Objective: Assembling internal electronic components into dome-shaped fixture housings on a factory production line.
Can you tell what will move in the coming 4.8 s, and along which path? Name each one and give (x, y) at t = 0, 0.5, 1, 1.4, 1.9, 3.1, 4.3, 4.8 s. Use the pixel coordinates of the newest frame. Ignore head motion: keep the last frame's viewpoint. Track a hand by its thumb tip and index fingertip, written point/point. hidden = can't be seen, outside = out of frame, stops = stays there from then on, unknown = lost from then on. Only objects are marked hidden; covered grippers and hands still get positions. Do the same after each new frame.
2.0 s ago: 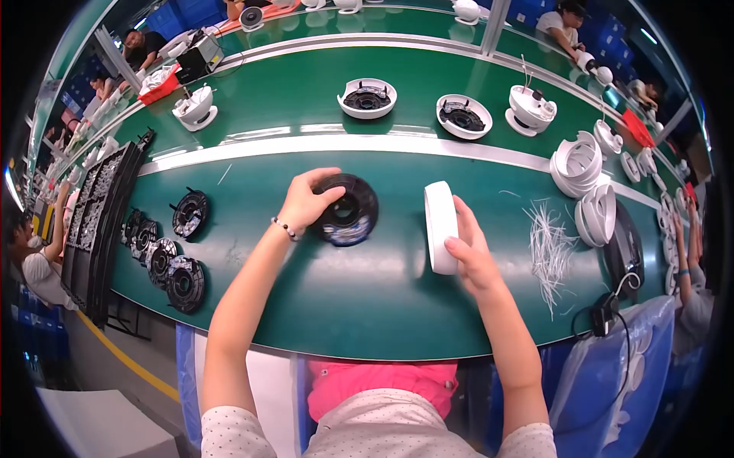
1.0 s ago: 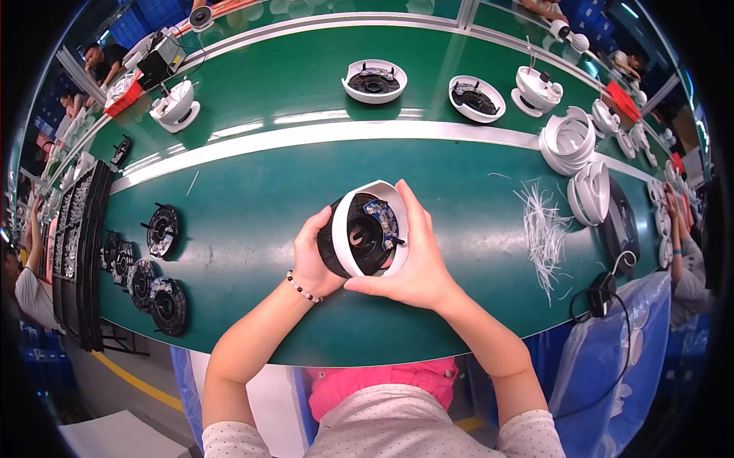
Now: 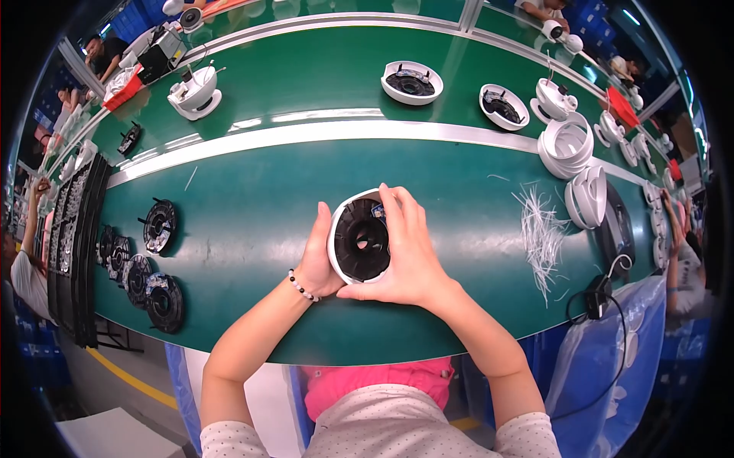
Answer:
black disc with circuit board: (364, 238) (412, 225) (404, 190) (324, 84) (396, 74) stops
white housing ring: (362, 237) (407, 222) (409, 187) (326, 84) (399, 73) stops
black disc with circuit board: (159, 226) (159, 226) (159, 226) (159, 226) (159, 226) (248, 216) (240, 243) (234, 244)
white housing ring: (588, 196) (588, 196) (588, 196) (586, 195) (589, 198) (351, 245) (232, 243) (226, 243)
left hand: (315, 197)/(381, 203) (331, 199)/(369, 183) (341, 161)/(371, 169) (297, 77)/(308, 75) (214, 101)/(210, 85) (226, 204)/(239, 186) (204, 213)/(260, 203) (192, 221)/(253, 208)
right hand: (350, 287)/(391, 187) (344, 267)/(409, 174) (395, 238)/(397, 202) (589, 194)/(607, 180) (603, 201)/(605, 196) (348, 290)/(359, 185) (225, 290)/(265, 190) (225, 285)/(264, 185)

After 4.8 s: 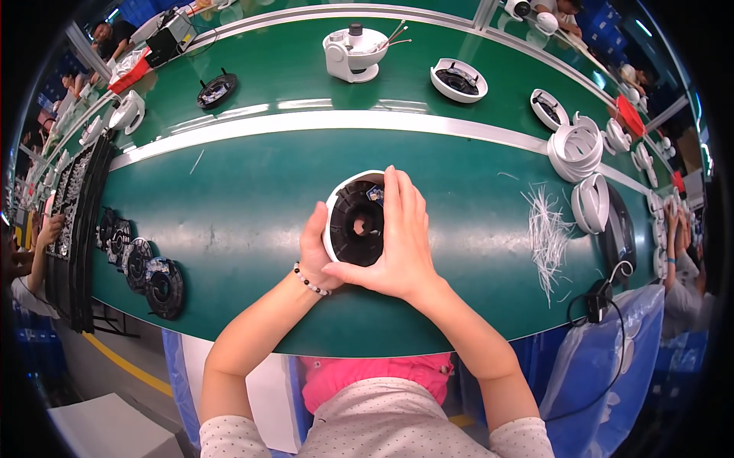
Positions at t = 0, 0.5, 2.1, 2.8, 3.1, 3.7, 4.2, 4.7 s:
black disc with circuit board: (360, 223) (357, 210) (301, 73) stops
white housing ring: (358, 221) (357, 208) (302, 71) stops
black disc with circuit board: (217, 89) (217, 89) (251, 100) (273, 166) (274, 168) (244, 194) (230, 198) (230, 207)
white housing ring: (593, 203) (593, 203) (615, 203) (338, 250) (336, 217) (242, 182) (231, 195) (232, 209)
left hand: (308, 197)/(374, 190) (310, 186)/(364, 176) (253, 83)/(245, 69) (260, 163)/(257, 154) (272, 170)/(266, 160) (213, 174)/(262, 166) (218, 168)/(255, 162) (211, 167)/(253, 166)
right hand: (335, 265)/(397, 170) (335, 266)/(394, 166) (624, 206)/(619, 204) (368, 299)/(337, 217) (356, 249)/(362, 161) (234, 223)/(284, 140) (229, 240)/(258, 151) (247, 246)/(227, 159)

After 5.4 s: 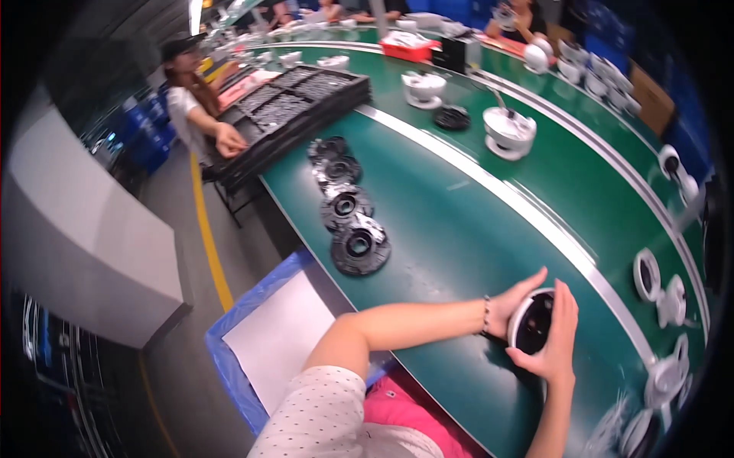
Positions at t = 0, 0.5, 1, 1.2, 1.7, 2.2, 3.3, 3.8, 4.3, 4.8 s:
black disc with circuit board: (536, 324) (525, 321) (528, 304) (533, 310) (532, 321) (541, 321) (561, 349) (581, 368) (600, 357) (639, 313)
white housing ring: (532, 323) (523, 320) (526, 302) (533, 308) (532, 319) (542, 324) (570, 338) (589, 361) (601, 359) (640, 314)
white housing ring: (639, 433) (639, 433) (639, 433) (639, 433) (639, 433) (639, 433) (639, 433) (639, 433) (639, 433) (637, 412)
left hand: (541, 266)/(561, 305) (538, 261)/(557, 301) (517, 251)/(541, 284) (522, 257)/(545, 290) (521, 279)/(540, 300) (525, 259)/(546, 301) (526, 337)/(540, 306) (542, 344)/(570, 334) (550, 345)/(586, 317) (629, 286)/(625, 296)
right hand: (509, 348)/(555, 282) (507, 345)/(552, 276) (490, 334)/(540, 271) (490, 336)/(544, 277) (486, 334)/(551, 286) (522, 346)/(534, 328) (544, 346)/(567, 323) (545, 367)/(580, 337) (610, 350)/(601, 331) (640, 402)/(654, 400)

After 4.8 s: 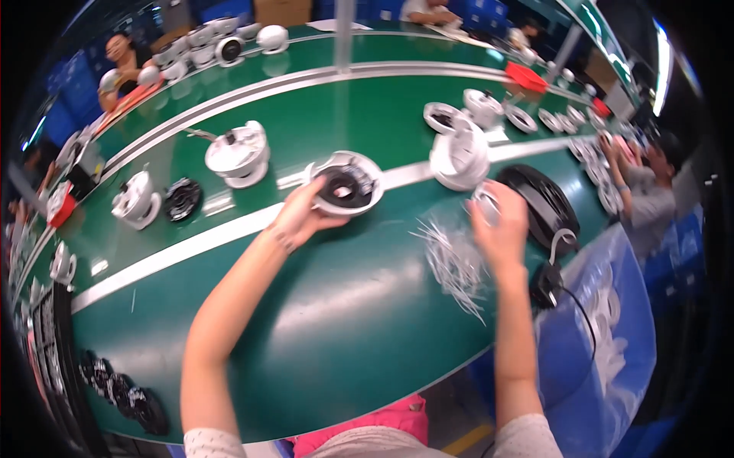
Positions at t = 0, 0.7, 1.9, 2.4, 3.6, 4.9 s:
black disc with circuit board: (345, 185) (326, 149) (326, 149) (326, 149) (326, 149) hidden
white housing ring: (346, 184) (321, 147) stops
black disc with circuit board: (182, 199) (182, 199) (207, 336) (173, 339) (129, 366) (114, 350)
white housing ring: (489, 206) (477, 216) (264, 317) (212, 322) (145, 362) (122, 347)
left hand: (323, 177)/(338, 182) (196, 169)/(196, 162) (203, 308)/(211, 291) (185, 336)/(187, 316) (128, 331)/(148, 324) (102, 319)/(130, 318)
right hand: (468, 210)/(482, 188) (463, 259)/(467, 257) (254, 357)/(268, 272) (192, 336)/(229, 283) (166, 397)/(131, 316) (161, 368)/(129, 357)

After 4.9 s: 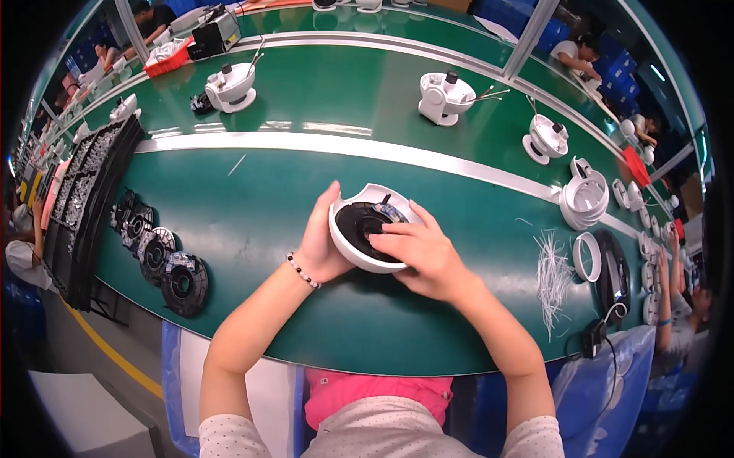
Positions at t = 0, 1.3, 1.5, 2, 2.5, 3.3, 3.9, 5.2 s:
black disc with circuit board: (370, 229) (362, 99) stops
white housing ring: (374, 229) (363, 98) stops
black disc with circuit board: (202, 103) (202, 103) (202, 103) (202, 103) (202, 103) (172, 148) (169, 166) (163, 196)
white housing ring: (587, 255) (587, 255) (556, 241) (565, 228) (408, 288) (352, 248) (339, 211) (242, 206)
left hand: (333, 181)/(391, 200) (272, 179)/(308, 186) (264, 179)/(297, 185) (215, 143)/(227, 142) (223, 93)/(226, 78) (198, 141)/(191, 133) (212, 144)/(209, 149) (207, 180)/(233, 175)
right hand: (397, 268)/(378, 244) (523, 190)/(525, 182) (552, 248)/(561, 244) (537, 249)/(539, 250) (348, 305)/(353, 262) (316, 283)/(347, 202) (296, 233)/(342, 187) (216, 239)/(229, 164)

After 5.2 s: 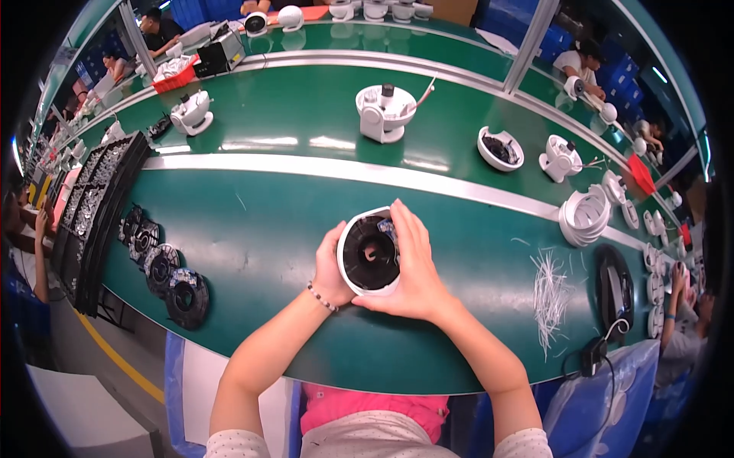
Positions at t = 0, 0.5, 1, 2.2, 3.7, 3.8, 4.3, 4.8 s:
black disc with circuit board: (372, 252) (347, 248) (332, 246) (313, 126) (327, 111) stops
white housing ring: (369, 252) (348, 248) (335, 248) (317, 126) (328, 110) stops
black disc with circuit board: (187, 298) (187, 298) (187, 298) (187, 298) (187, 298) (139, 263) (193, 255) (247, 232)
white housing ring: (586, 213) (586, 213) (586, 213) (586, 213) (394, 223) (372, 242) (370, 260) (342, 245)
left hand: (341, 220)/(383, 217) (312, 207)/(373, 211) (302, 208)/(361, 214) (257, 197)/(296, 203) (132, 225)/(130, 210) (127, 248)/(124, 229) (179, 257)/(185, 222) (224, 224)/(225, 216)
right hand: (362, 297)/(397, 206) (348, 293)/(381, 197) (339, 294)/(362, 200) (319, 148)/(317, 146) (356, 249)/(346, 246) (337, 266)/(329, 263) (332, 287)/(323, 269) (282, 268)/(307, 196)

